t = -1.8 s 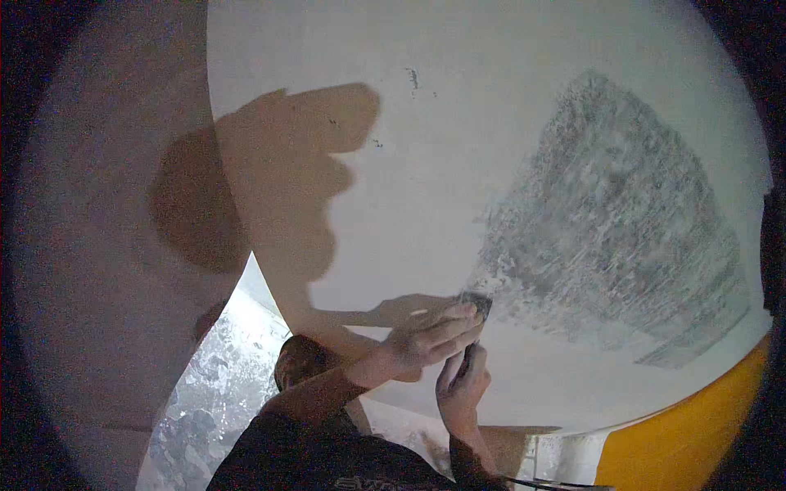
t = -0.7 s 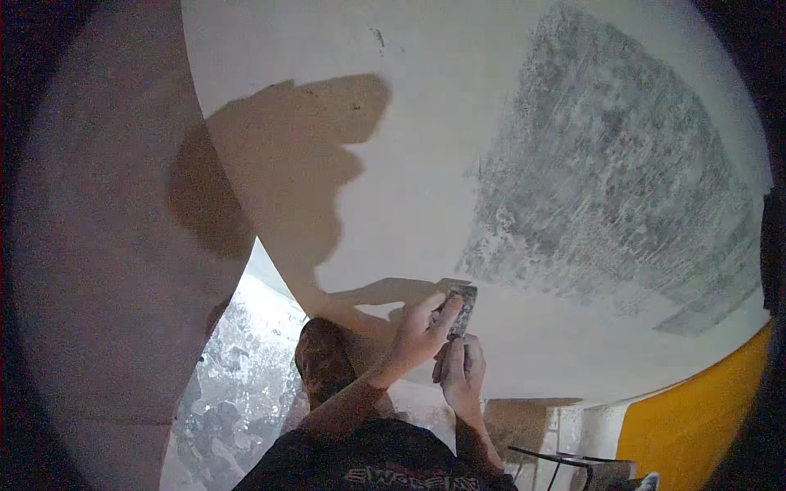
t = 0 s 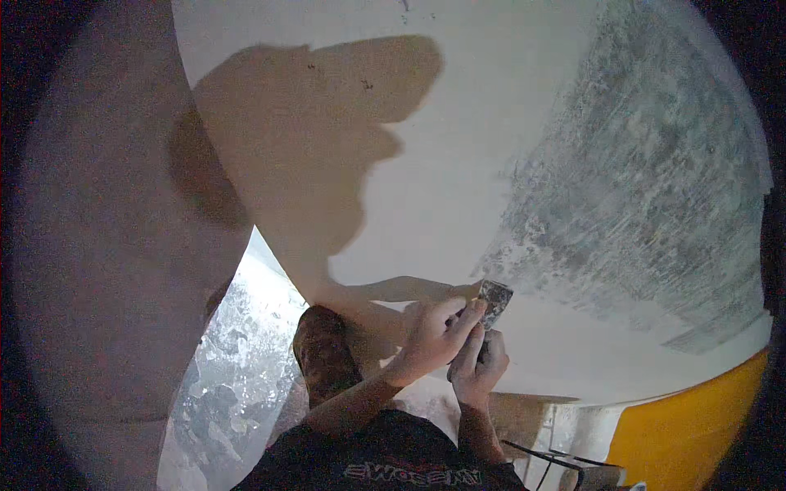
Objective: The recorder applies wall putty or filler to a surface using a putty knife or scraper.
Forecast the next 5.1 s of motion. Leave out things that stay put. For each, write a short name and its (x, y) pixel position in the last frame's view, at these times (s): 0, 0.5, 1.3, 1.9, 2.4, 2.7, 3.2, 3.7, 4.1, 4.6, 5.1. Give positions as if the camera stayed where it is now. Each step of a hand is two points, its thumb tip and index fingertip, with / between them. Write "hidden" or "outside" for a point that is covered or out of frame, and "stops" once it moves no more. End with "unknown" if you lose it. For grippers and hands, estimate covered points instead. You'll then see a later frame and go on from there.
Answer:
left hand: (482, 303)/(460, 324) (482, 302)/(466, 327) (489, 300)/(470, 327) (481, 301)/(467, 327) (484, 298)/(465, 323) (486, 297)/(467, 324) (488, 298)/(475, 322) (484, 294)/(468, 324) (488, 294)/(469, 303) (484, 290)/(476, 314) (487, 292)/(470, 320)

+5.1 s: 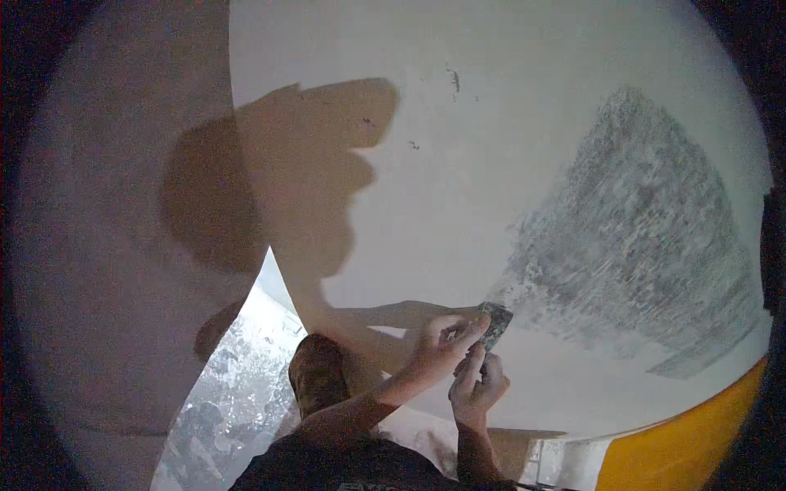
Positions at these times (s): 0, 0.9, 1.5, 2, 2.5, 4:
metal putty knife: (485, 340) (466, 345) (472, 346) (471, 346) (471, 346) (483, 348)
left hand: (480, 322)/(464, 348) (462, 328)/(438, 352) (471, 326)/(447, 352) (469, 328)/(443, 354) (468, 324)/(442, 350) (478, 331)/(456, 357)
right hand: (476, 353)/(469, 364) (458, 351)/(451, 372) (468, 349)/(461, 367) (464, 354)/(458, 373) (464, 352)/(456, 369) (475, 356)/(465, 374)

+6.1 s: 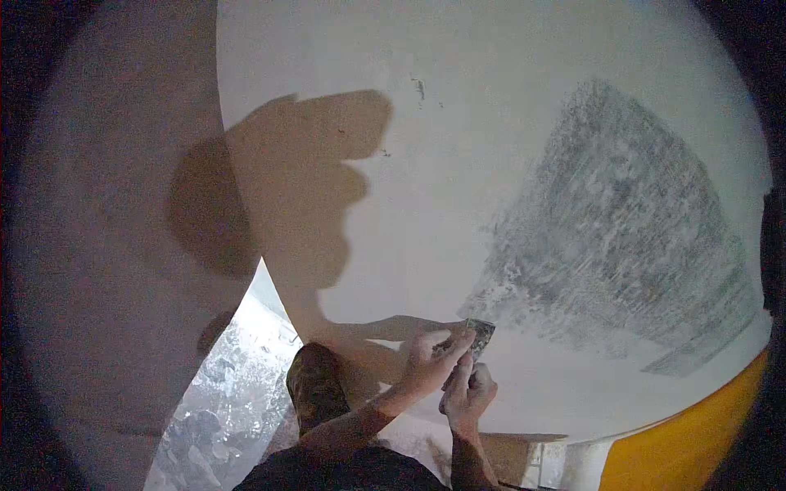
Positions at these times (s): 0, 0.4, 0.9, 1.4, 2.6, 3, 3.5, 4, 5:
metal putty knife: (474, 354) (474, 351) (473, 353) (473, 353) (474, 355) (462, 350) (465, 350) (485, 355) (501, 334)
left hand: (466, 333)/(446, 358) (466, 330)/(450, 355) (466, 334)/(453, 359) (466, 335)/(449, 360) (470, 334)/(455, 357) (459, 330)/(447, 354) (457, 330)/(443, 352) (481, 338)/(463, 358) (495, 314)/(469, 340)
right hand: (464, 360)/(454, 375) (463, 359)/(455, 374) (467, 358)/(459, 380) (462, 361)/(456, 371) (468, 359)/(462, 380) (456, 356)/(448, 378) (456, 354)/(449, 378) (475, 359)/(465, 373) (488, 345)/(476, 355)

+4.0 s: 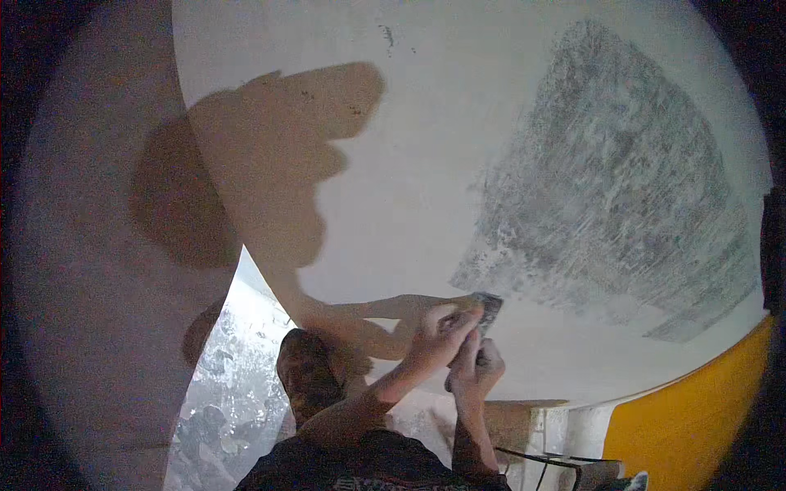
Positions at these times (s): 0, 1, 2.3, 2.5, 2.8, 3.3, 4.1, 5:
metal putty knife: (481, 328) (496, 306) (572, 279) (467, 330) (470, 343) (432, 335) (480, 334) (524, 294)
left hand: (475, 310)/(459, 332) (489, 286)/(464, 314) (484, 272)/(473, 255) (475, 372)/(469, 351) (456, 374)/(454, 381) (416, 364)/(422, 360) (470, 340)/(478, 338) (495, 325)/(506, 325)
right hand: (471, 333)/(462, 348) (483, 318)/(472, 329) (549, 300)/(535, 313) (468, 338)/(463, 348) (481, 338)/(462, 336) (440, 324)/(427, 324) (488, 309)/(484, 318) (534, 284)/(515, 286)

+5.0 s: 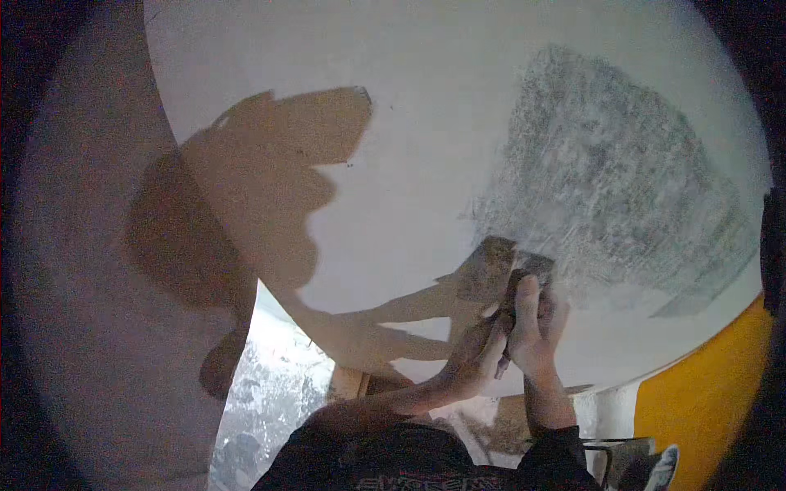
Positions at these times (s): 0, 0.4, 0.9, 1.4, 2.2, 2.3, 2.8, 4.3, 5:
metal putty knife: (521, 292) (492, 319) (504, 309) (487, 320) (506, 303) (491, 319) (502, 306) stops
left hand: (498, 324)/(510, 322) (469, 344)/(463, 336) (465, 346)/(463, 316) (450, 319)/(446, 287) (456, 327)/(469, 304) (455, 324)/(469, 300) (451, 325)/(467, 300) (458, 337)/(450, 289) (462, 333)/(458, 296)
right hand: (526, 283)/(510, 286) (500, 305)/(490, 314) (508, 295)/(500, 301) (490, 296)/(489, 299) (502, 294)/(497, 295) stops

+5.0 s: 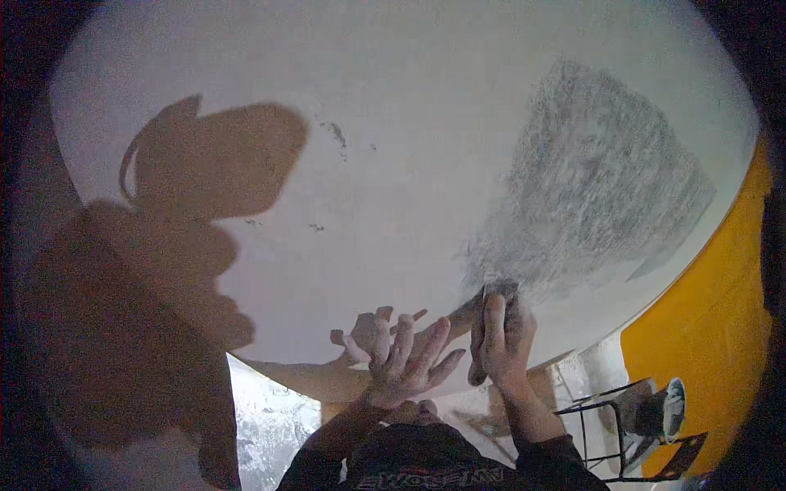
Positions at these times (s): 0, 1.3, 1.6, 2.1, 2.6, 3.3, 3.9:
metal putty knife: (493, 317) (475, 335) (477, 334) (483, 318) (516, 337) (464, 351) (468, 352)
left hand: (455, 356)/(444, 322) (458, 381)/(445, 334) (463, 383)/(452, 342) (464, 390)/(456, 350) (475, 391)/(467, 366) (450, 375)/(437, 361) (466, 324)/(456, 350)
right hand: (491, 307)/(482, 313) (474, 316)/(466, 319) (483, 311)/(476, 315) (477, 315)/(472, 313) (539, 300)/(514, 320) (464, 379)/(442, 376) (474, 369)/(448, 369)

